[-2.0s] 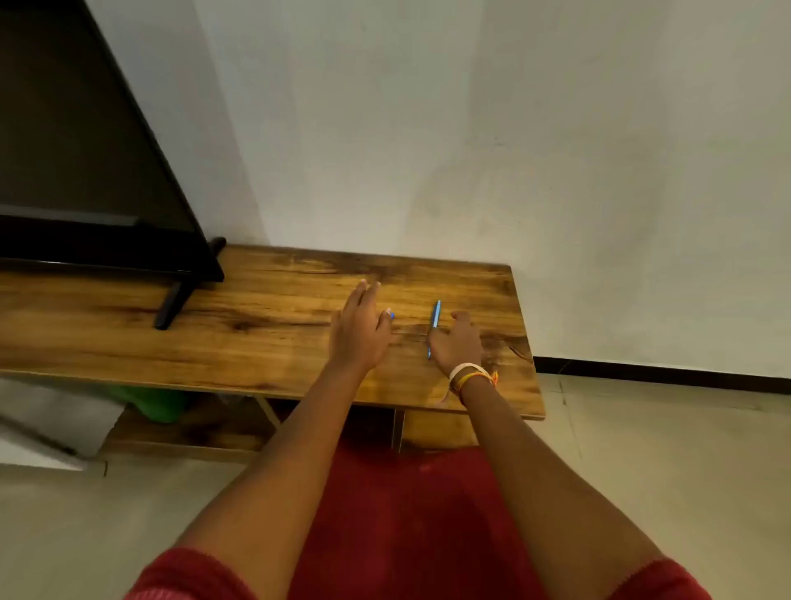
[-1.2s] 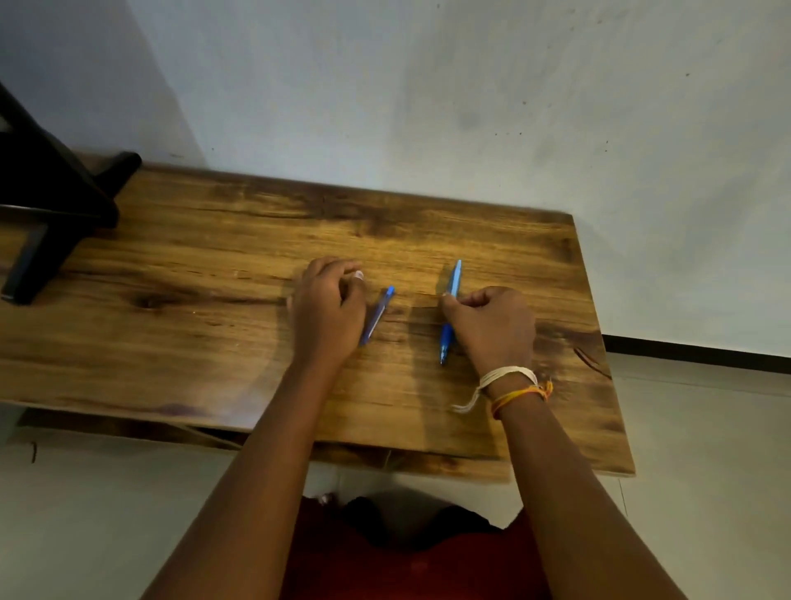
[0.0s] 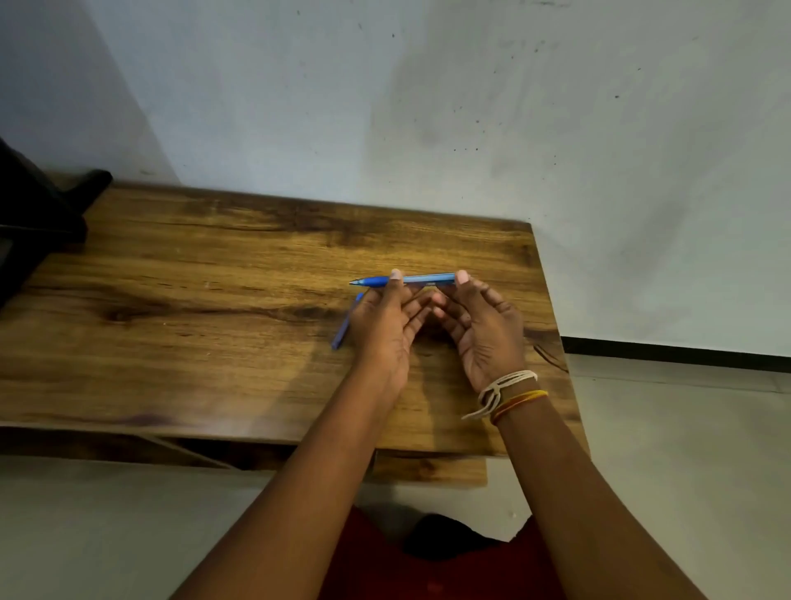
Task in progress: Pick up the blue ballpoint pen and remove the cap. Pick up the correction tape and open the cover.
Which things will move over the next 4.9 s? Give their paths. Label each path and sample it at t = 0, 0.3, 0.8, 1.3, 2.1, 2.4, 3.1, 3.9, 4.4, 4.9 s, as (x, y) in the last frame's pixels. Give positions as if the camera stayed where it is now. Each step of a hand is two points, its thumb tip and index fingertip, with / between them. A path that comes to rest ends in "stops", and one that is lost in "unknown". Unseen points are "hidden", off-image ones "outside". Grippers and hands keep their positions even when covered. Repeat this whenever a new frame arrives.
blue mechanical pencil: (408, 280) (412, 285) (408, 286) (408, 286) (388, 286) (382, 289) (401, 298) (419, 305) (435, 301) (411, 296)
small blue lead case cap: (360, 297) (360, 297) (360, 297) (360, 297) (360, 297) (360, 297) (360, 297) (360, 297) (369, 300) (378, 304)
small clear pencil end cap: (460, 277) (466, 285) (471, 294) (477, 302) hidden hidden (476, 304) stops
tiny white pencil eraser: hidden hidden (463, 287) (461, 295) (446, 288) (440, 290) (504, 314) hidden hidden (508, 317)
left hand: (402, 273)/(412, 278) (421, 276)/(424, 279) (416, 277)/(419, 280) (414, 278)/(417, 281) (395, 277)/(396, 278) (388, 279)/(393, 281) (409, 289)/(414, 297) (430, 303)/(432, 309) (373, 292)/(385, 285) (362, 315)/(360, 316)
right hand: (457, 276)/(453, 277) (464, 284)/(458, 282) (500, 292)/(499, 283) (480, 298)/(486, 293) (455, 297)/(454, 286) (440, 293)/(436, 287) (507, 309)/(509, 307) (447, 330)/(447, 317) (445, 318)/(454, 312) (399, 309)/(394, 300)

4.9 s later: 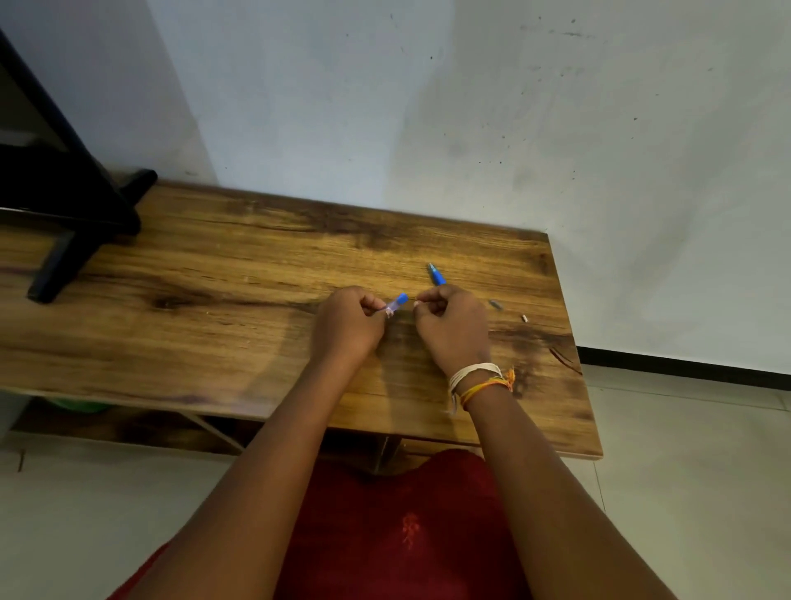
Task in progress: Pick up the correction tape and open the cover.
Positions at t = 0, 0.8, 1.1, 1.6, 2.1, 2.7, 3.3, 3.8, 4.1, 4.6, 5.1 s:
translucent blue lead case: (388, 309) (344, 290) (342, 289) (325, 289) (315, 291) (367, 292) (355, 292) (359, 309) (363, 316) (344, 318) (344, 318)
small blue lead case cap: (402, 299) (374, 289) (374, 288) (381, 290) (389, 295) stops
thin pencil lead: hidden hidden hidden hidden hidden hidden hidden hidden hidden (421, 291) (450, 301)
left hand: (387, 309)/(386, 310) (356, 285)/(360, 290) (353, 285)/(357, 287) (337, 283)/(340, 289) (323, 283)/(328, 290) (364, 277)/(368, 291) (351, 279)/(351, 289) (355, 291)/(344, 310) (353, 286)/(350, 295) (408, 287)/(403, 292) (443, 292)/(442, 296)
right hand: (422, 305)/(417, 296) (374, 286)/(376, 287) (372, 287)/(374, 288) (386, 285)/(387, 285) (404, 279)/(399, 291) (395, 303)/(381, 306) (389, 316)/(378, 304) (424, 304)/(418, 297) (424, 299)/(425, 290) (436, 291)/(437, 290) (458, 303)/(456, 297)

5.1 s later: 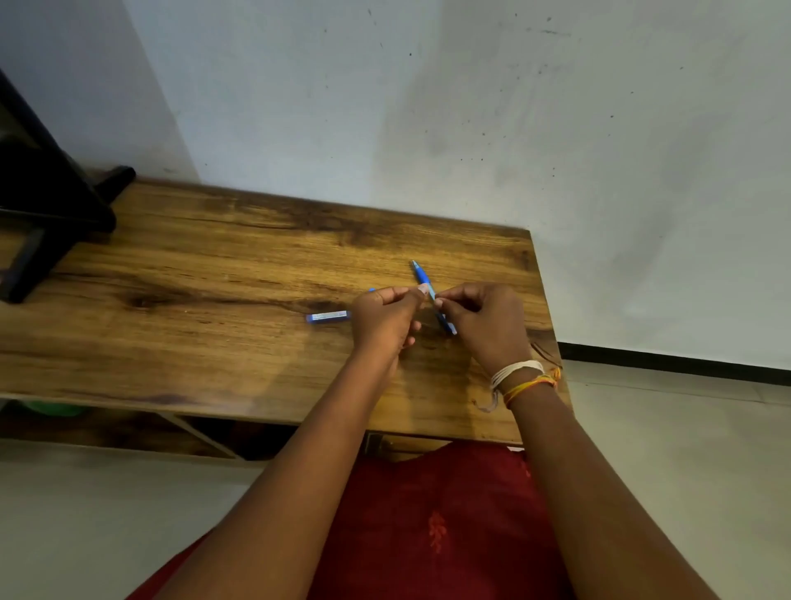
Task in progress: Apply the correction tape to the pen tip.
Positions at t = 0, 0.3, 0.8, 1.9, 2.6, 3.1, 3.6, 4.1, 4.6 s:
blue mechanical pencil: (434, 298) (434, 298) (423, 291) (339, 249) (360, 256) (403, 264) (445, 285) (407, 268) (386, 270)
tiny white pencil eraser: (502, 313) (502, 313) (502, 313) (502, 313) (502, 313) (502, 312) (501, 312) (474, 284) (433, 274)
thin pencil lead: (431, 297) hidden hidden (387, 262) hidden hidden hidden hidden hidden
left hand: (424, 288)/(424, 292) (428, 304)/(433, 303) (439, 293)/(435, 302) (353, 242)/(362, 251) (372, 248)/(380, 258) (406, 256)/(413, 268) (448, 276)/(455, 289) (422, 265)/(426, 269) (407, 268)/(411, 271)
right hand: (439, 298)/(437, 293) (463, 303)/(461, 301) (451, 297)/(451, 298) (403, 264)/(397, 260) (393, 268)/(404, 234) (485, 283)/(478, 271) (507, 305)/(512, 305) (476, 280)/(475, 281) (440, 274)/(443, 263)

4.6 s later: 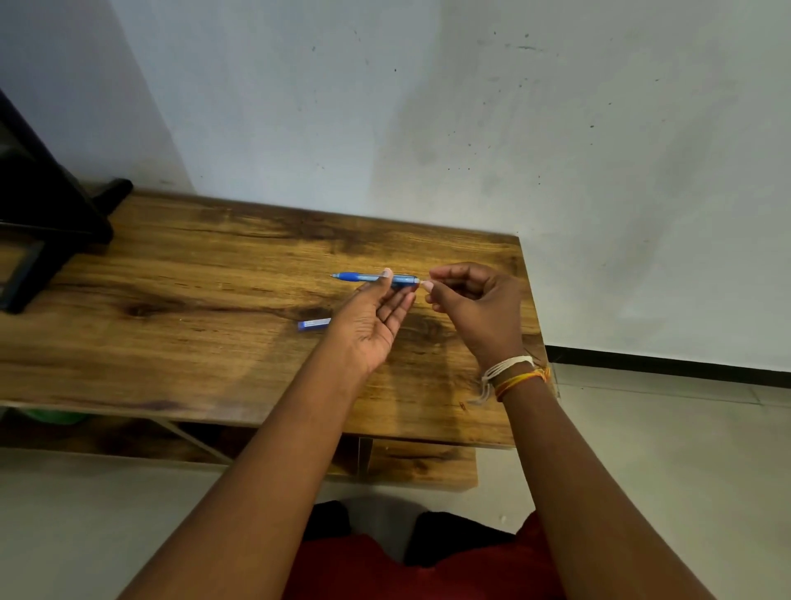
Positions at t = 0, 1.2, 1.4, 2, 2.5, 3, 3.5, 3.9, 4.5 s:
small clear pencil end cap: (463, 304) (463, 304) (463, 304) (462, 314) (458, 317) (453, 303) (447, 287) (452, 290) (446, 288)
right hand: (428, 281)/(431, 271) (440, 287)/(446, 279) (490, 300)/(484, 292) (464, 311)/(463, 313) (458, 312)/(473, 305) (454, 309)/(456, 309) (448, 295)/(443, 276) (449, 296)/(443, 273) (448, 289)/(439, 279)

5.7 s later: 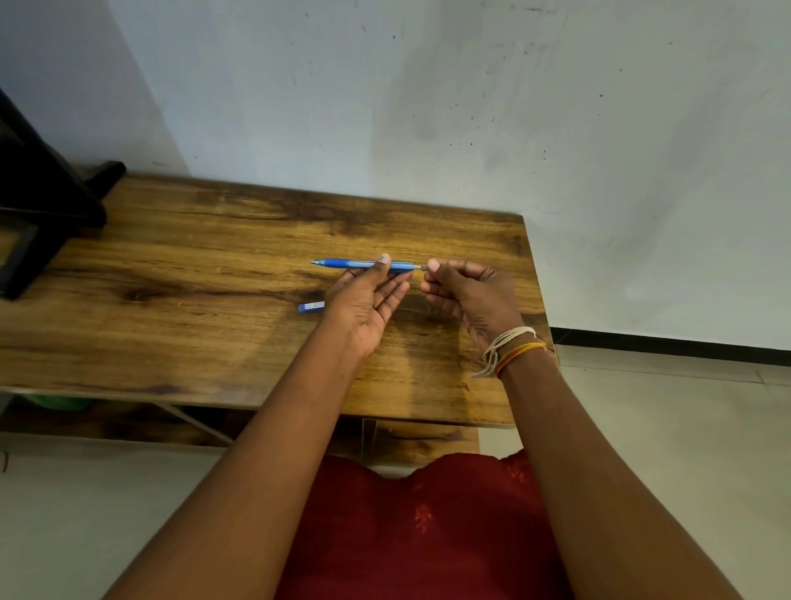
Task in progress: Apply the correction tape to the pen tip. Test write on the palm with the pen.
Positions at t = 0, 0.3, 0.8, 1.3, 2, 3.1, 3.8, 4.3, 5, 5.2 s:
blue mechanical pencil: (367, 265) (368, 264) (371, 265) (376, 262) (386, 263) (453, 249) (471, 269) stops
small clear pencil end cap: (423, 267) (423, 268) (424, 273) (428, 272) (439, 261) (466, 205) hidden hidden hidden hidden
left hand: (393, 262)/(392, 261) (394, 263)/(391, 261) (397, 265)/(395, 262) (401, 262)/(399, 259) (410, 256)/(407, 259) (407, 299)/(416, 300) (400, 298)/(406, 299) (402, 298)/(406, 299) (403, 294)/(421, 306) (401, 288)/(424, 306)
right hand: (430, 267)/(428, 267) (430, 268)/(428, 266) (428, 277)/(431, 266) (429, 276)/(431, 269) (420, 271)/(422, 263) (462, 225)/(469, 203) (497, 206)/(476, 253) (496, 208)/(479, 251) stops

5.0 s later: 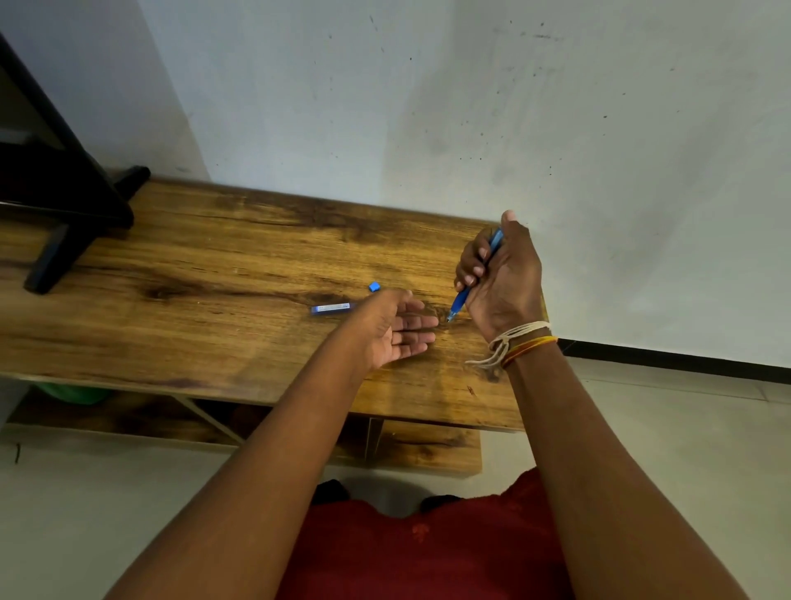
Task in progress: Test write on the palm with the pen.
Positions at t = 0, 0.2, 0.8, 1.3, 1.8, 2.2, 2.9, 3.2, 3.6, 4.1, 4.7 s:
right hand: (504, 215)/(485, 259) (502, 216)/(486, 257) (502, 219)/(484, 259) (497, 222)/(476, 260) (505, 220)/(482, 260) (519, 231)/(498, 262) (515, 220)/(492, 259) (520, 221)/(495, 259) (519, 222)/(495, 258) (516, 220)/(494, 259) (530, 230)/(504, 262)

